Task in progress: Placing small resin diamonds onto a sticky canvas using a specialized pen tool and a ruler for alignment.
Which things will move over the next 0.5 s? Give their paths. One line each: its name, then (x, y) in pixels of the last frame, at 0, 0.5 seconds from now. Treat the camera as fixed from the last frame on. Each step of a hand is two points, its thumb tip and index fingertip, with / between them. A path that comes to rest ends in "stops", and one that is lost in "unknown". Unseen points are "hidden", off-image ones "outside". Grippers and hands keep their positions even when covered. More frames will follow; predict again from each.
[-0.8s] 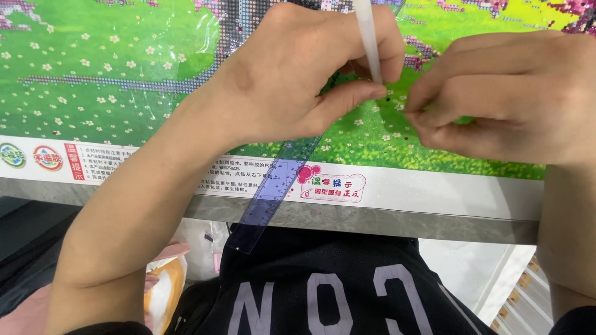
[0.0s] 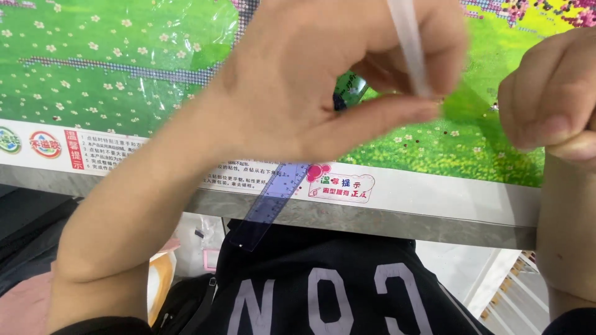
left hand: (384, 96)/(395, 86) (368, 87)/(381, 86)
right hand: (541, 153)/(551, 127) (526, 131)/(562, 134)

